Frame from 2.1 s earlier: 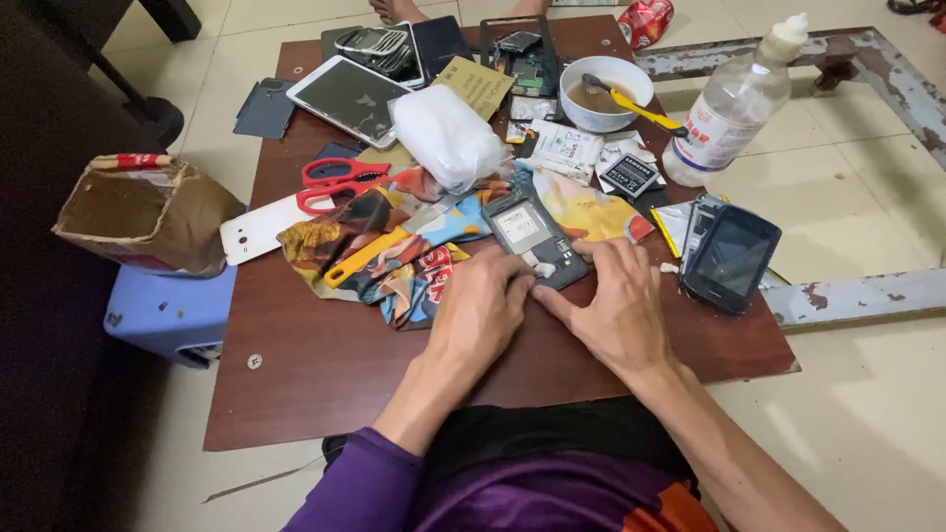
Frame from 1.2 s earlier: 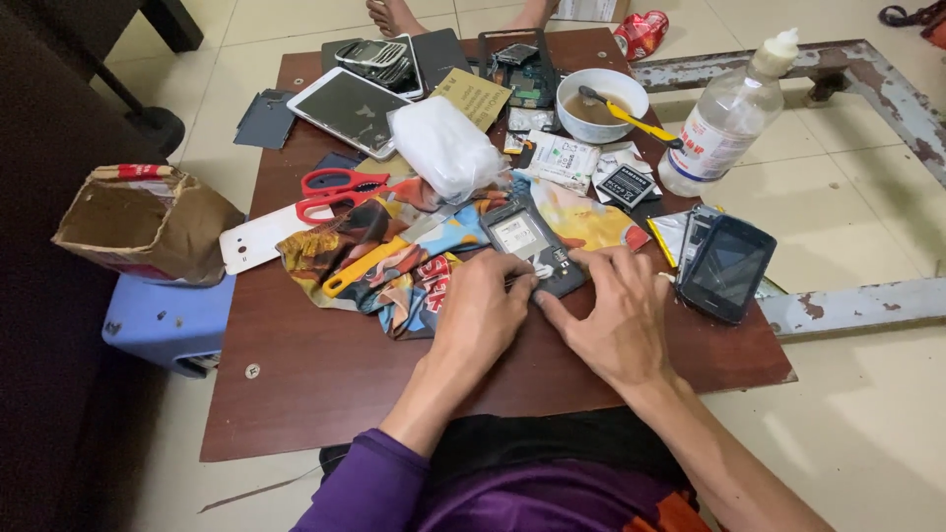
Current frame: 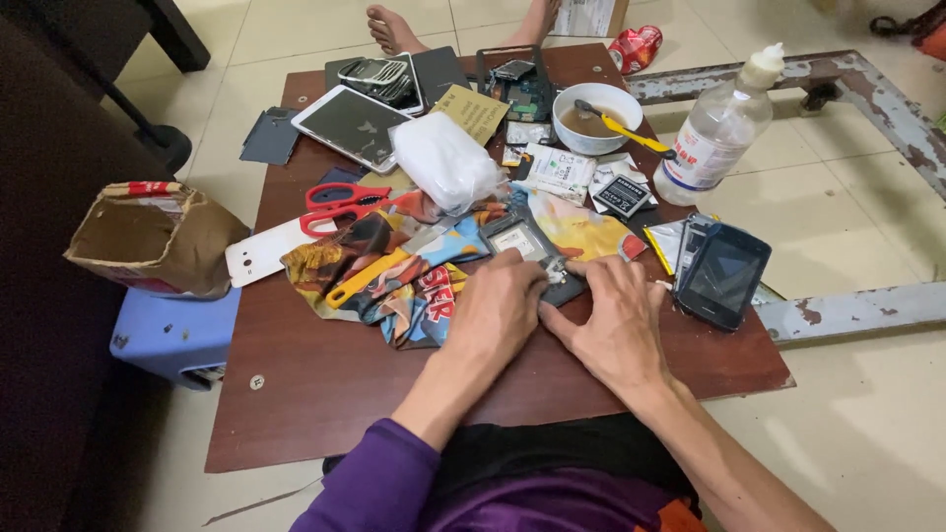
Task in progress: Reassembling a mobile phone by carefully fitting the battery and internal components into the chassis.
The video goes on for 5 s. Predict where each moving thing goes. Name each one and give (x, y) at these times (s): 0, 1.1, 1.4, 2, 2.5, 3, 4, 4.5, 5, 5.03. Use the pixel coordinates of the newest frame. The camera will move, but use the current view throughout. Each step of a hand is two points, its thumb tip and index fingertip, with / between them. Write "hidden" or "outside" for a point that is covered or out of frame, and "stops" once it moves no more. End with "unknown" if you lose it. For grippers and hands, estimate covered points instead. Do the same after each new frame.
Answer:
dark phone chassis with open back: (531, 259) (537, 260) (531, 258) (536, 260) (536, 258) (530, 253) (530, 262) (534, 254) (550, 264) (550, 264)
small white cotton wad: (553, 273) (540, 258) (547, 269) (534, 252) (524, 238) (553, 265) hidden hidden (564, 262) (561, 259)
left hand: (541, 284)/(544, 285) (532, 270)/(531, 274) (537, 280)/(538, 285) (525, 269)/(528, 273) (534, 263)/(535, 268) (541, 272)/(539, 277) (519, 266)/(517, 260) (532, 262)/(530, 263) (551, 267)/(546, 270) (550, 266)/(545, 270)

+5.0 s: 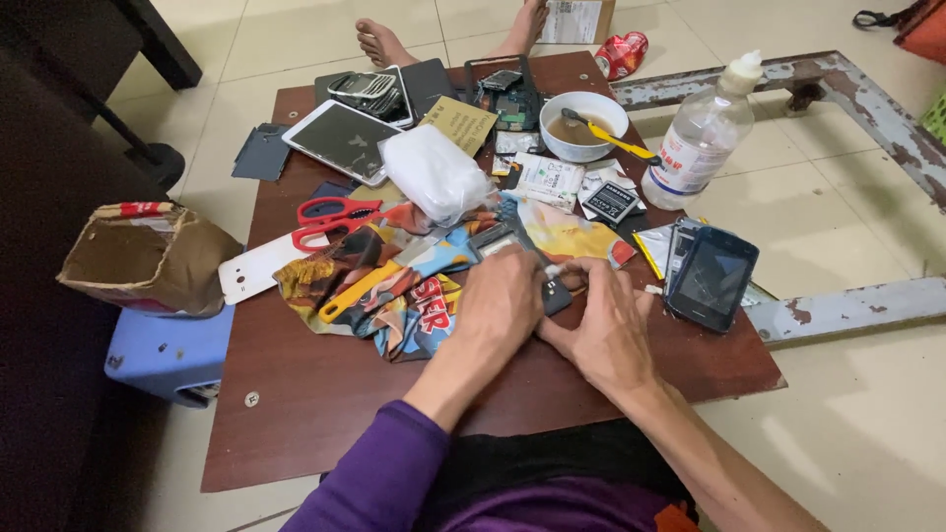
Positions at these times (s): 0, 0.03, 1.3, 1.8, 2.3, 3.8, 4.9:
dark phone chassis with open back: (538, 273) (538, 274) (517, 262) (516, 264) (513, 267) (506, 270) (506, 263)
small white cotton wad: (551, 270) (548, 268) (538, 279) (531, 278) (530, 289) (516, 290) (517, 294)
left hand: (539, 276)/(534, 279) (538, 275)/(533, 279) (527, 286)/(523, 292) (519, 286)/(519, 292) (519, 299)/(517, 304) (503, 304)/(504, 308) (502, 307)/(497, 312)
right hand: (535, 322)/(566, 267) (534, 321)/(566, 266) (523, 317)/(559, 268) (528, 317)/(559, 272) (527, 324)/(551, 280) (517, 322)/(529, 283) (519, 317)/(527, 278)

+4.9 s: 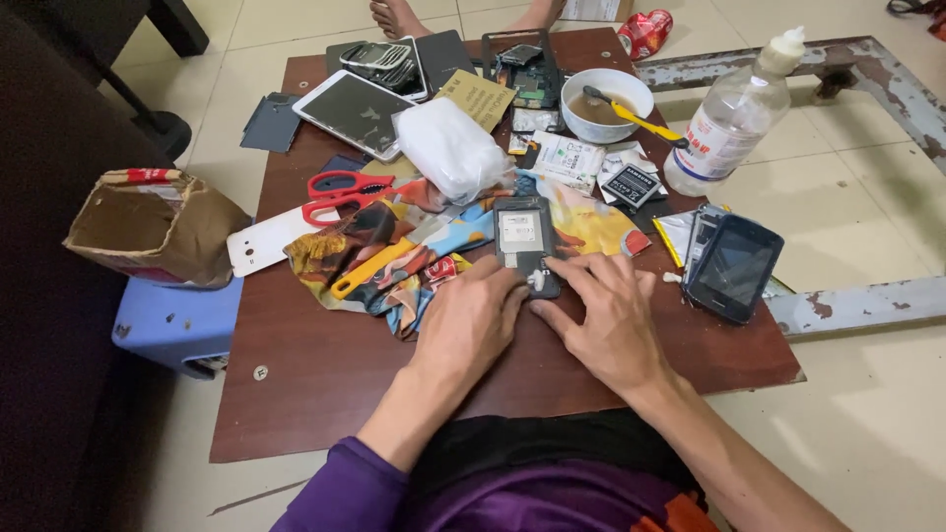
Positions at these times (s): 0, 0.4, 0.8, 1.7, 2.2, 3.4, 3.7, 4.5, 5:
small white cotton wad: (535, 279) (535, 279) (529, 274) (504, 266) (501, 279) (495, 286) (498, 293) (498, 293) (483, 272)
left hand: (520, 292)/(514, 297) (529, 297)/(526, 292) (521, 288)/(519, 293) (497, 278)/(496, 283) (496, 293)/(496, 298) (490, 298)/(491, 300) (494, 303)/(494, 309) (492, 304)/(494, 309) (478, 284)/(481, 288)
right hand: (535, 302)/(546, 263) (549, 287)/(544, 265) (545, 290)/(542, 270) (548, 290)/(541, 271) (535, 288)/(522, 270) (536, 292)/(519, 268) (537, 291)/(520, 268) (528, 298)/(525, 266) (557, 288)/(519, 247)

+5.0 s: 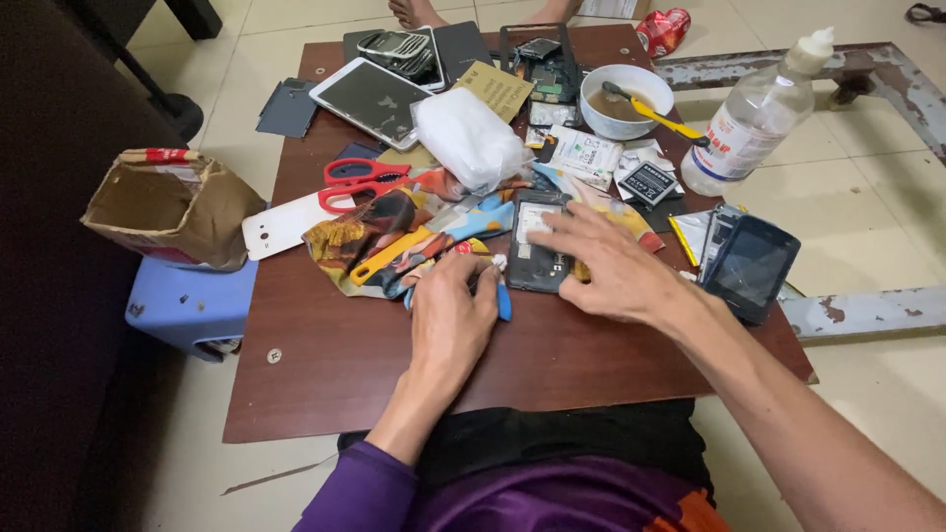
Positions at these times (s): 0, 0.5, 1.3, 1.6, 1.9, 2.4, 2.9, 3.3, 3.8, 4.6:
dark phone chassis with open back: (540, 241) (571, 267) (574, 266) (572, 265) (571, 265) stops
small white cotton wad: (498, 262) (498, 259) (530, 251) (527, 251) (526, 254) (518, 251) (517, 246) (516, 239) (510, 243) (513, 268)
left hand: (493, 273)/(495, 277) (488, 269)/(494, 272) (525, 264)/(524, 265) (521, 264)/(521, 266) (520, 264)/(519, 272) (513, 263)/(515, 268) (510, 256)/(514, 259) (509, 247)/(511, 254) (507, 255)/(507, 264) (510, 282)/(508, 286)
right hand: (572, 280)/(534, 238) (539, 294)/(557, 234) (534, 287)/(545, 234) (533, 289)/(544, 235) stops

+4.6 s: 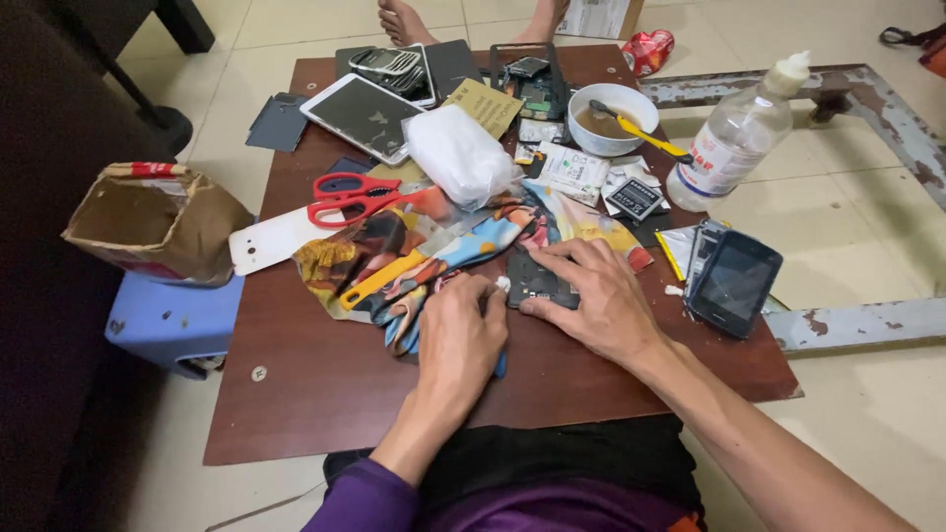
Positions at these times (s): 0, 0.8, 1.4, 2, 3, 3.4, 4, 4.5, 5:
small white cotton wad: (503, 282) (504, 273) (503, 269) (513, 279) (526, 292) (523, 288) (502, 270) (523, 275) (511, 264)
left hand: (499, 296)/(497, 300) (500, 283)/(502, 289) (502, 284)/(503, 291) (511, 294)/(508, 301) (524, 307)/(523, 314) (521, 306)/(522, 309) (501, 284)/(499, 288) (519, 288)/(518, 293) (509, 278)/(509, 282)
right hand: (520, 307)/(527, 253) (540, 302)/(562, 265) (537, 302)/(565, 259) (539, 301)/(566, 258) (537, 303)/(564, 255) (537, 303)/(564, 255) (539, 307)/(558, 259) stops

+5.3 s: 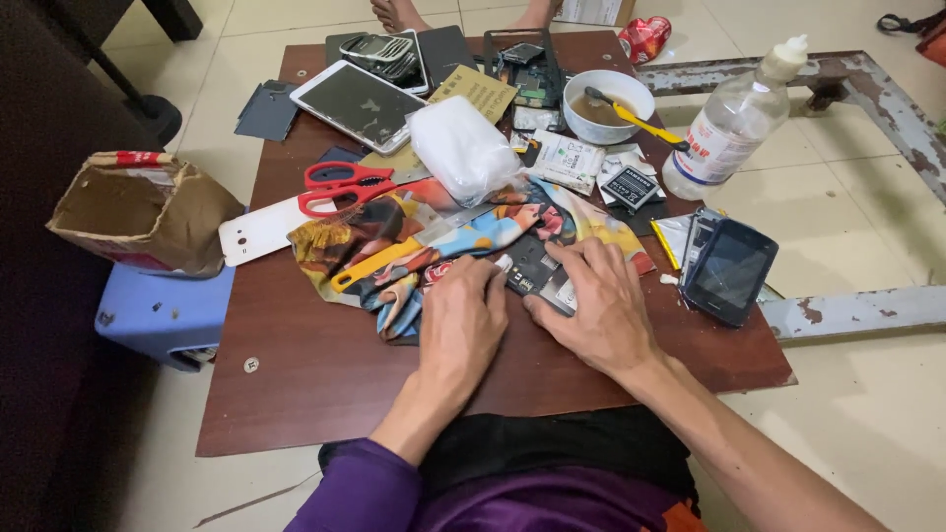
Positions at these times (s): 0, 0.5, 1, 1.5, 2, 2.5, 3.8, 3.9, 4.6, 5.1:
small white cotton wad: (504, 263) (507, 259) (537, 273) (527, 254) (531, 251) hidden (514, 260) (505, 251) (541, 259) (536, 249)
left hand: (501, 279)/(501, 283) (505, 274)/(503, 279) (531, 287)/(528, 293) (518, 268)/(510, 275) (524, 261)/(517, 269) (530, 275)/(522, 282) (500, 271)/(506, 272) (500, 260)/(500, 259) (536, 268)/(530, 273) (532, 257)/(527, 261)

